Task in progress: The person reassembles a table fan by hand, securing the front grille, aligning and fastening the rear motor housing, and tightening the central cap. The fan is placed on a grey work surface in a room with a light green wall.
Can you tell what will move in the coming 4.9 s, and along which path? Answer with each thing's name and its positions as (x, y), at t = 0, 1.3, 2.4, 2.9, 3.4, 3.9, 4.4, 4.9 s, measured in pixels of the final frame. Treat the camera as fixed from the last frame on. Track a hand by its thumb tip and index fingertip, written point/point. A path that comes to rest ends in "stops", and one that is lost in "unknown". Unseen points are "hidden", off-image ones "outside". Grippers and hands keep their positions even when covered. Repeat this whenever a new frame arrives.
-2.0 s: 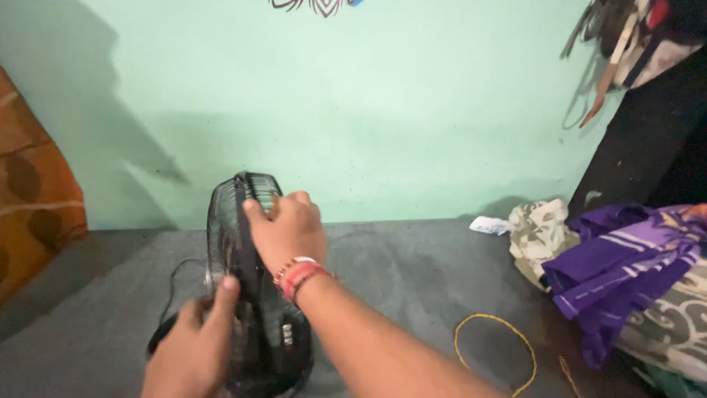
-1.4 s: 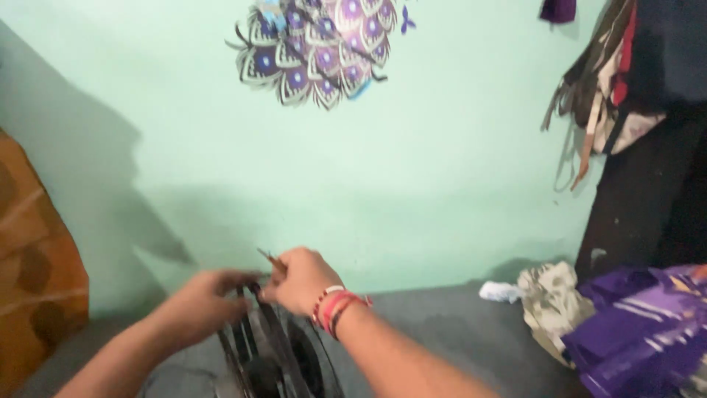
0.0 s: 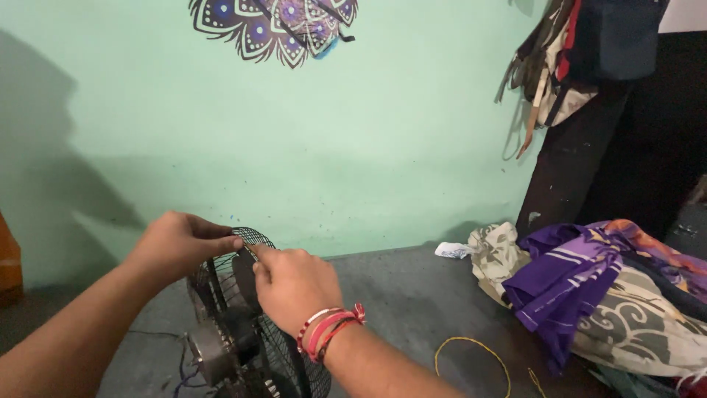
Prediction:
left hand: (238, 246)/(224, 238) (229, 236)/(220, 239) (235, 232)/(231, 235) stops
right hand: (257, 267)/(251, 252) (265, 277)/(257, 257) (258, 268)/(260, 272) (243, 236)/(248, 253) (262, 255)/(266, 255) (238, 240)/(244, 254) (247, 258)/(247, 254) (236, 245)/(235, 248)

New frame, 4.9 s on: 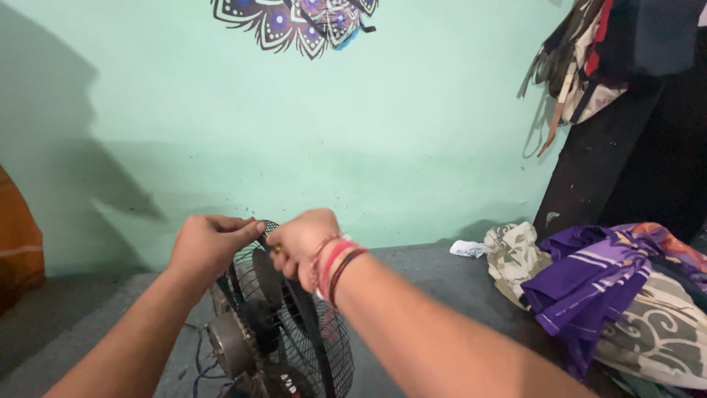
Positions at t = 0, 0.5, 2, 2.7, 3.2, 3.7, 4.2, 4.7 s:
black table fan: (271, 326) (274, 333) (272, 326) (276, 327) (272, 328) (275, 325) (275, 325) (269, 312)
yellow screwdriver: (277, 250) hidden (285, 266) (296, 266) (303, 256) (310, 245) (315, 244) hidden
left hand: (262, 227)/(251, 228) (267, 231)/(253, 235) (262, 228)/(250, 236) (260, 231)/(249, 234) (278, 248)/(226, 234) (279, 245)/(225, 231) (278, 250)/(223, 224) outside
right hand: (266, 241)/(265, 243) (278, 262)/(279, 266) (259, 246)/(260, 253) (261, 246)/(275, 259) (255, 284)/(297, 271) (265, 285)/(302, 270) (274, 287)/(306, 272) outside

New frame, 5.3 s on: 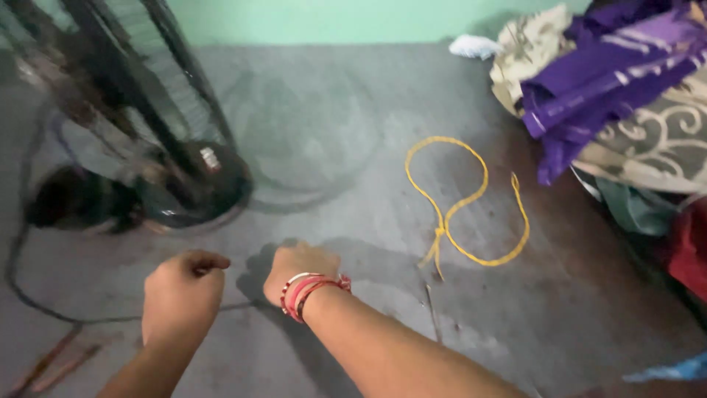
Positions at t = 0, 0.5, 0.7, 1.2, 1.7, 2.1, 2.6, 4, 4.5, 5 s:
black motor housing cover: (72, 199) (72, 199) (69, 209) (34, 178) (43, 156) (79, 172) (62, 172) (101, 179) (139, 193) (113, 166)
left hand: (211, 274)/(220, 262) (82, 267)/(89, 260) (77, 273)/(86, 264) (22, 189)/(80, 205) (34, 167)/(98, 177) (125, 200)/(146, 198) (121, 182)/(138, 175) (124, 215)/(130, 207) (139, 204)/(146, 203) (119, 193)/(130, 186)
right hand: (284, 283)/(286, 271) (92, 280)/(97, 264) (109, 268)/(98, 235) (58, 185)/(80, 185) (25, 191)/(57, 174) (23, 198)/(64, 176) outside/(84, 179) (4, 183)/(117, 151) (92, 223)/(134, 162) (15, 174)/(115, 152)

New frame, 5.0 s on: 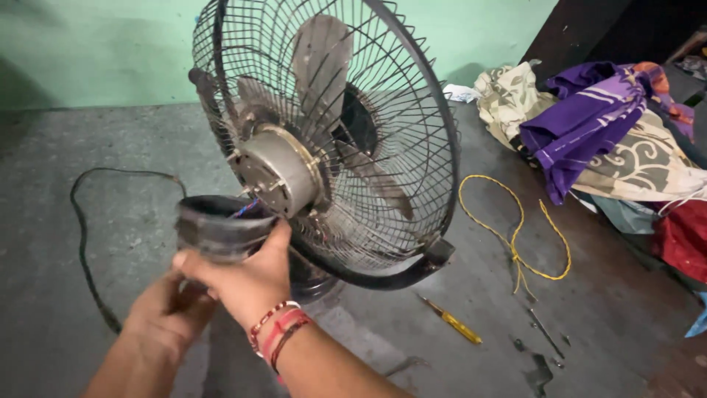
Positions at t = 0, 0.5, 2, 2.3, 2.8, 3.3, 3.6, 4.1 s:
black table fan: (320, 149) (320, 149) (320, 149) (334, 146) (337, 148) (334, 145) (339, 146) (298, 135)
black motor housing cover: (224, 232) (245, 234) (214, 203) (225, 218) (222, 216) (216, 197) (233, 186) (256, 183)
left hand: (182, 262)/(195, 252) (186, 251)/(181, 246) (202, 196)/(162, 188) (202, 197)/(180, 200) (197, 211)/(180, 206) (201, 196)/(172, 189) (243, 189)/(179, 174) (270, 174)/(190, 160)
right hand: (185, 258)/(250, 216) (215, 243)/(234, 227) (204, 250)/(247, 239) (281, 238)/(270, 202) (279, 242)/(276, 159) (278, 240)/(274, 167) (293, 244)/(294, 172) (361, 166)/(380, 88)

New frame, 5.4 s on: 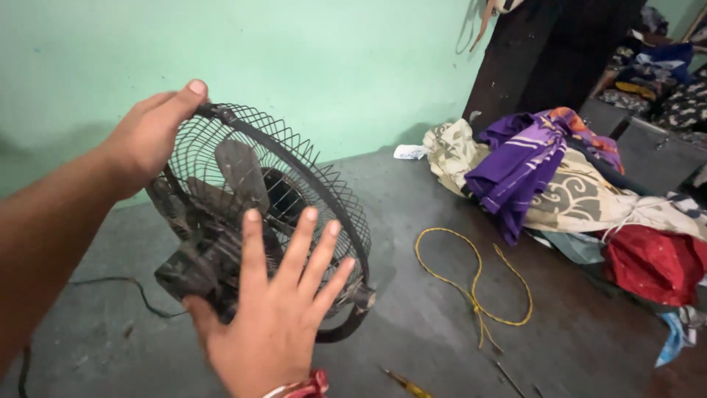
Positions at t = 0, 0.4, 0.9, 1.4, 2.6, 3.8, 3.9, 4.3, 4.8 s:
black table fan: (256, 221) (208, 214) (220, 232) (209, 260) (214, 264) outside outside outside outside
black motor housing cover: (199, 269) (199, 269) (261, 252) (274, 259) (288, 247) outside outside outside outside
left hand: (200, 83)/(204, 89) (184, 142)/(94, 118) (219, 245)/(120, 149) (229, 206)/(97, 117) (33, 226)/(100, 260) outside outside outside outside
right hand: (189, 299)/(259, 206) (286, 261)/(317, 161) (230, 291)/(298, 225) (240, 299)/(286, 221) (251, 275)/(308, 230) outside outside outside outside

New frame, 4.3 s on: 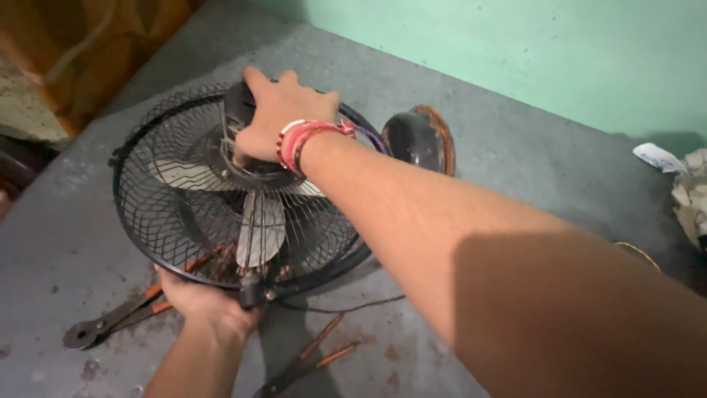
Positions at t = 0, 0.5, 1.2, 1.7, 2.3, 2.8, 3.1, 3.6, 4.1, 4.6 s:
black motor housing cover: (245, 122) (246, 115) (262, 110) (333, 133) (352, 141) hidden hidden hidden hidden hidden
small flat metal bracket: hidden hidden hidden hidden hidden (593, 393) (593, 393) (604, 365) (615, 338) (578, 329)
left hand: (156, 245)/(213, 213) (167, 242)/(173, 232) (216, 150)/(201, 119) (270, 74)/(258, 89) (491, 98)/(472, 73) (616, 345)/(579, 321) (598, 394)/(564, 362) (579, 361)/(570, 348) (610, 315)/(601, 301) (575, 323)/(569, 303)
right hand: (240, 165)/(244, 74) (244, 171)/(242, 74) (250, 130)/(280, 49) (335, 174)/(360, 115) (496, 211)/(481, 176) (609, 341)/(592, 322) (601, 388)/(599, 373) (592, 393)/(582, 393) (648, 341)/(626, 329) (582, 358)/(578, 349)

